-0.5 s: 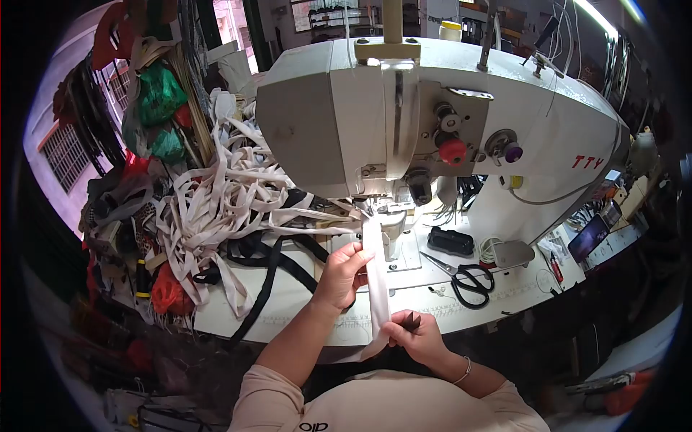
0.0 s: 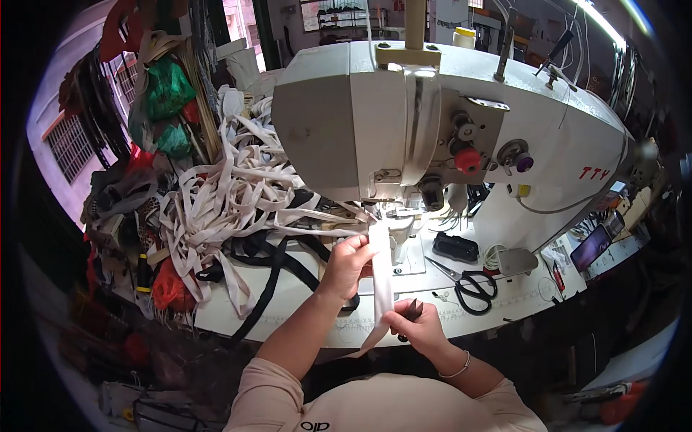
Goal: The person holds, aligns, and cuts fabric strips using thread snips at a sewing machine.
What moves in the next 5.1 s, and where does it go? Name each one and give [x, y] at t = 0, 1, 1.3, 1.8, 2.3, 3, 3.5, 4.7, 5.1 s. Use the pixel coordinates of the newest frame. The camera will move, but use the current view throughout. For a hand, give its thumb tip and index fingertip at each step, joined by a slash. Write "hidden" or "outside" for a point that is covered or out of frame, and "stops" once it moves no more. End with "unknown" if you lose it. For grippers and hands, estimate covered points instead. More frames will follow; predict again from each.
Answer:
white fabric strip: [382, 281] [378, 281] [382, 286] [383, 282] [378, 273] [376, 293] [405, 295] [380, 290] [380, 282]
black thread snips: [411, 315] [406, 322] [412, 332] [416, 316] [406, 307] [392, 326] [433, 334] [411, 326] [413, 314]
left hand: [377, 247]/[382, 246] [382, 292]/[382, 288] [380, 286]/[383, 284] [377, 267]/[384, 266] [379, 288]/[379, 280] [366, 375]/[372, 360] [369, 385]/[378, 374] [373, 251]/[381, 250] [373, 241]/[379, 238]
right hand: [388, 320]/[387, 317] [382, 327]/[383, 316] [388, 340]/[387, 328] [390, 327]/[389, 313] [385, 309]/[384, 300] [372, 331]/[375, 325] [414, 344]/[414, 343] [389, 331]/[389, 330] [388, 318]/[388, 319]

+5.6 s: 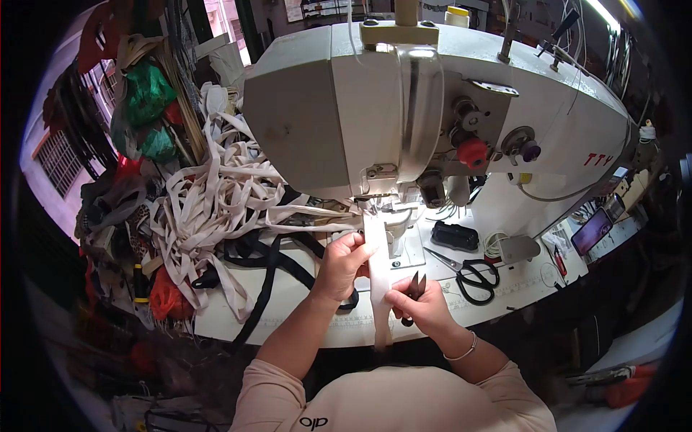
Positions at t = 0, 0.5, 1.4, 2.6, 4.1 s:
white fabric strip: [378, 274] [381, 275] [382, 277] [381, 296] [382, 289]
black thread snips: [414, 292] [408, 303] [405, 313] hidden [415, 347]
left hand: [370, 246]/[376, 242] [378, 276]/[378, 277] [380, 282]/[386, 278] [392, 380]/[392, 374] [386, 333]/[390, 332]
right hand: [389, 296]/[389, 297] [386, 306]/[385, 300] [388, 324]/[383, 323] [391, 348]/[391, 337] [395, 357]/[398, 356]

